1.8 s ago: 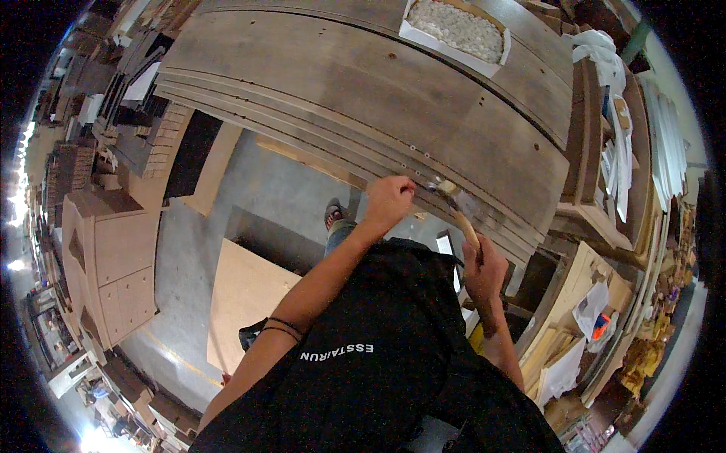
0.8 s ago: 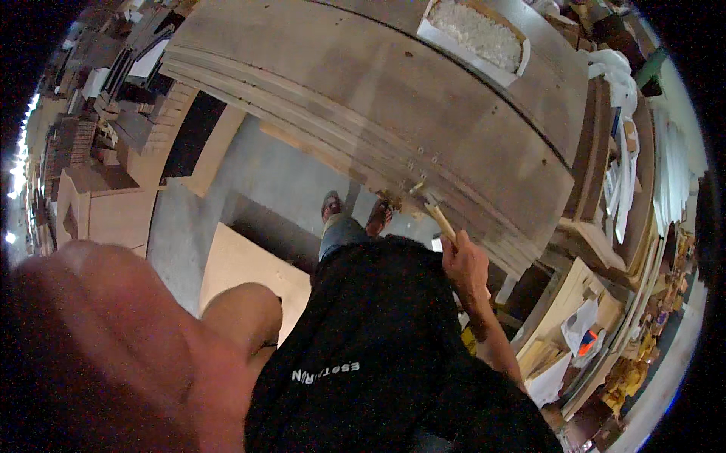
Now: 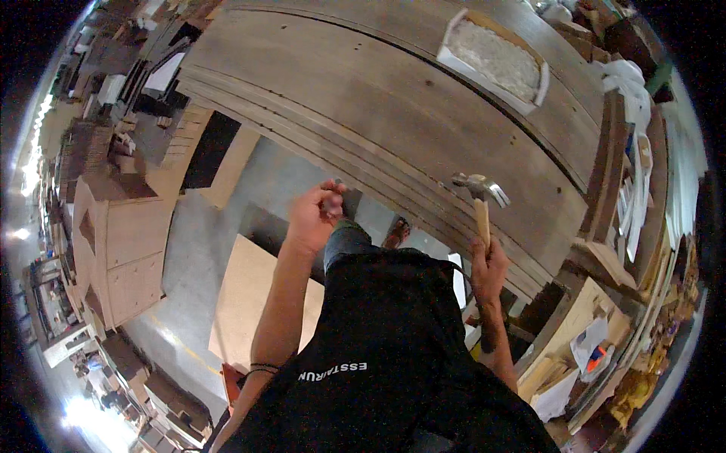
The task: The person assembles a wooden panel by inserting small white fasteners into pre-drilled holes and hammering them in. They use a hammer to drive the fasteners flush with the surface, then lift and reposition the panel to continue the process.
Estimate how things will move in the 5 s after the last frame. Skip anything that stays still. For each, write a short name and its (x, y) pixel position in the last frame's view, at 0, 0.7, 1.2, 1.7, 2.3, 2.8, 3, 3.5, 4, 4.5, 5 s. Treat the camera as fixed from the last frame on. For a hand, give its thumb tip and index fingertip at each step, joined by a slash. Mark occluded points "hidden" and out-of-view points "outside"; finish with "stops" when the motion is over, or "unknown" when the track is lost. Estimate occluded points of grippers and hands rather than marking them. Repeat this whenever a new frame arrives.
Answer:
claw hammer with wooden handle: (481, 211) (346, 116) (340, 121) (331, 116) (313, 97) (310, 119) (309, 105) (309, 119) (340, 121) (317, 98) (320, 124)
left hand: (327, 182)/(334, 182) (269, 92)/(275, 91) (277, 84)/(284, 81) (290, 97)/(296, 100) (250, 97)/(256, 93) (251, 92)/(253, 95) (253, 92)/(258, 91) (261, 95)/(270, 93) (304, 101)/(310, 102) (265, 95)/(272, 96) (256, 102)/(261, 109)
right hand: (476, 239)/(478, 247) (342, 140)/(353, 142) (331, 142)/(342, 156) (322, 139)/(334, 152) (291, 126)/(312, 116) (313, 139)/(324, 142) (301, 129)/(316, 131) (311, 137)/(323, 140) (333, 145)/(344, 157) (297, 117)/(315, 121) (315, 145)/(328, 150)

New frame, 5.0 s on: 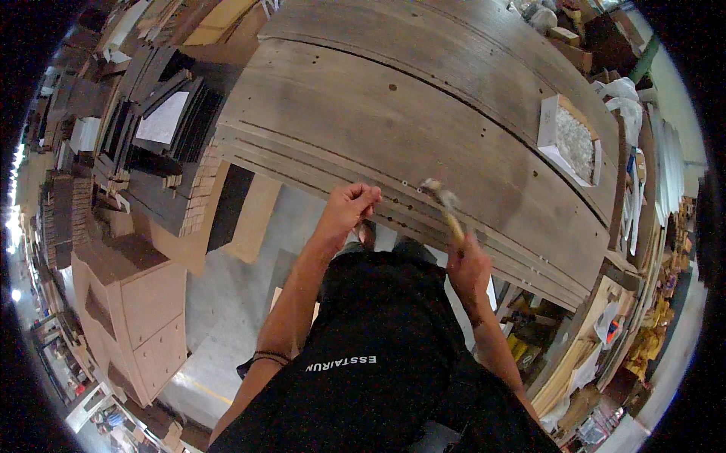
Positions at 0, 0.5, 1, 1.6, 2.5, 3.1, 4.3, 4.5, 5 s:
claw hammer with wooden handle: (450, 216) (455, 222) (439, 223) (421, 223) (438, 230) (452, 222) (436, 223) (442, 218) (433, 222)
left hand: (377, 192)/(381, 198) (385, 197)/(390, 192) (396, 199)/(398, 195) (330, 192)/(335, 190) (363, 203)/(366, 195) (402, 203)/(406, 200) (369, 222)/(374, 220) (369, 227)/(376, 221) (374, 221)/(379, 214)
right hand: (454, 241)/(464, 244) (459, 246)/(468, 252) (448, 252)/(457, 252) (435, 246)/(446, 246) (447, 256)/(457, 257) (462, 248)/(469, 250) (452, 244)/(463, 245) (453, 245)/(465, 246) (443, 247)/(454, 249)

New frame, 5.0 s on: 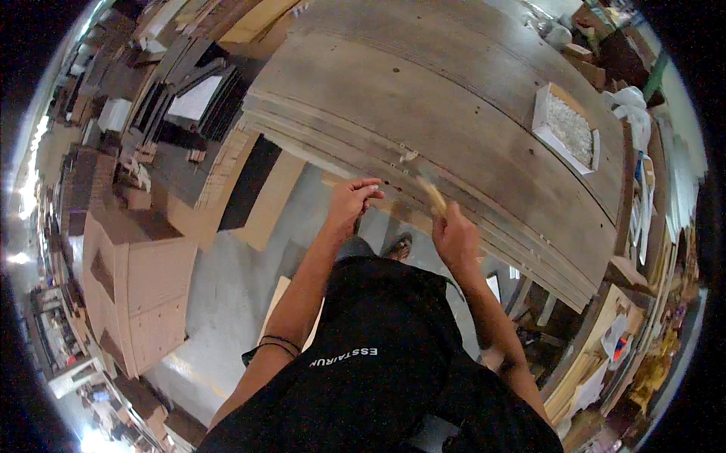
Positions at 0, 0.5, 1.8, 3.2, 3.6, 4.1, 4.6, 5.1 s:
claw hammer with wooden handle: (429, 189) (421, 208) (395, 206) (419, 228) (420, 227) (423, 229) (409, 217) (412, 216)
left hand: (374, 187)/(380, 182) (392, 182)/(393, 181) (360, 178)/(364, 182) (411, 192)/(410, 191) (409, 189)/(408, 190) (405, 187)/(404, 189) (384, 180)/(387, 179) (383, 179)/(386, 176)
right hand: (438, 213)/(449, 218) (425, 236)/(434, 245) (399, 234)/(408, 246) (410, 255)/(414, 268) (411, 255)/(415, 265) (413, 256)/(417, 268) (408, 249)/(415, 257) (405, 246)/(413, 257)

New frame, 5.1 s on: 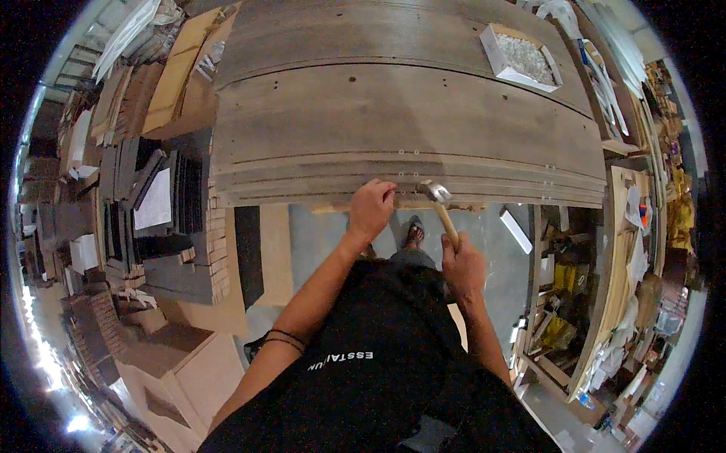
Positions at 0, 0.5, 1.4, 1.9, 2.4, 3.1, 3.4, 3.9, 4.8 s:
claw hammer with wooden handle: (444, 213) (459, 227) (579, 117) (575, 93) stops
stack of long grey-brown wooden panels: (411, 126) (411, 126) (411, 126) (411, 126) (428, 154) (419, 170) (416, 175) (415, 178) (406, 169)
left hand: (393, 190)/(393, 185) (410, 210)/(414, 197) (397, 213)/(390, 204) (401, 207)/(381, 209) (404, 205)/(403, 198) (359, 185)/(349, 205) (349, 173)/(331, 218) (338, 198)/(333, 206) (339, 210)/(339, 196)
right hand: (446, 240)/(456, 245) (459, 254)/(466, 261) (578, 130)/(582, 126) (594, 138)/(602, 141) (593, 162)/(594, 171) (599, 175)/(592, 179) unknown

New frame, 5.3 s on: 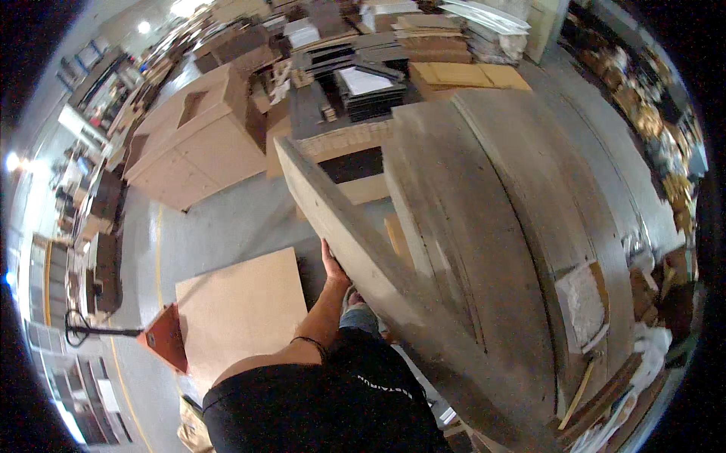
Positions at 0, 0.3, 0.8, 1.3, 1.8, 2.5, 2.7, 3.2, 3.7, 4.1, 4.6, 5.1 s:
stack of long grey-brown wooden panels: (391, 292) (361, 320) (302, 312) (262, 315) (198, 295) (164, 322) (164, 327) (196, 331) (215, 331) (213, 340) stops
left hand: (322, 241)/(342, 233) (280, 295)/(299, 285) (239, 341)/(251, 325) (230, 388)/(235, 375) (211, 406)/(209, 393) (186, 400)/(189, 389) (184, 402)/(189, 388) (209, 391)/(218, 384) (220, 390)/(230, 384) (217, 386)/(226, 386) (234, 420)/(234, 429) (230, 422)/(240, 429)

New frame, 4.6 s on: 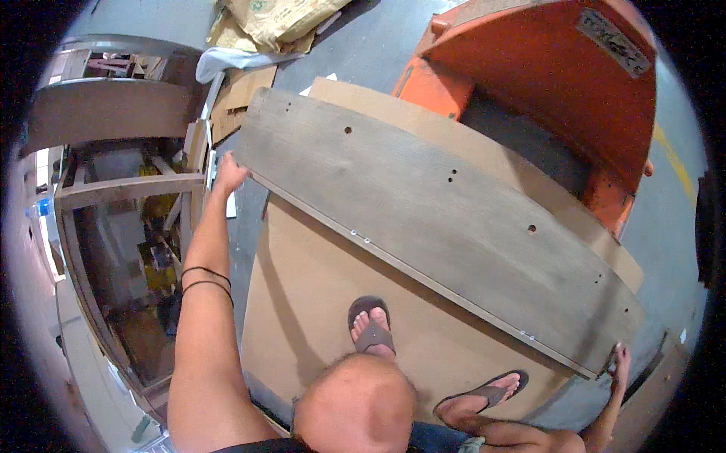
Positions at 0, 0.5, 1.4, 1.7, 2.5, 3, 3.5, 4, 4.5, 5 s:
stack of long grey-brown wooden panels: (448, 226) (451, 227) (496, 253) (499, 256) (456, 227) (456, 227) (447, 224) (475, 245) (475, 242) (495, 221)
left hand: (252, 164)/(237, 148) (252, 146)/(243, 149) (394, 250)/(398, 257) (392, 249)/(397, 256) (250, 185)/(236, 167) (259, 174)/(243, 153) (258, 167)/(244, 144) (241, 163)/(232, 155) (244, 152)/(257, 152) (253, 135)/(264, 137)
right hand: (622, 350)/(623, 348) (615, 358)/(611, 360) (472, 188)/(484, 176) (466, 189)/(480, 178) (590, 376)/(606, 366) (587, 375)/(604, 372) (585, 382)/(601, 380) (583, 376)/(591, 374) (599, 376)/(596, 367) (609, 366)/(606, 359)

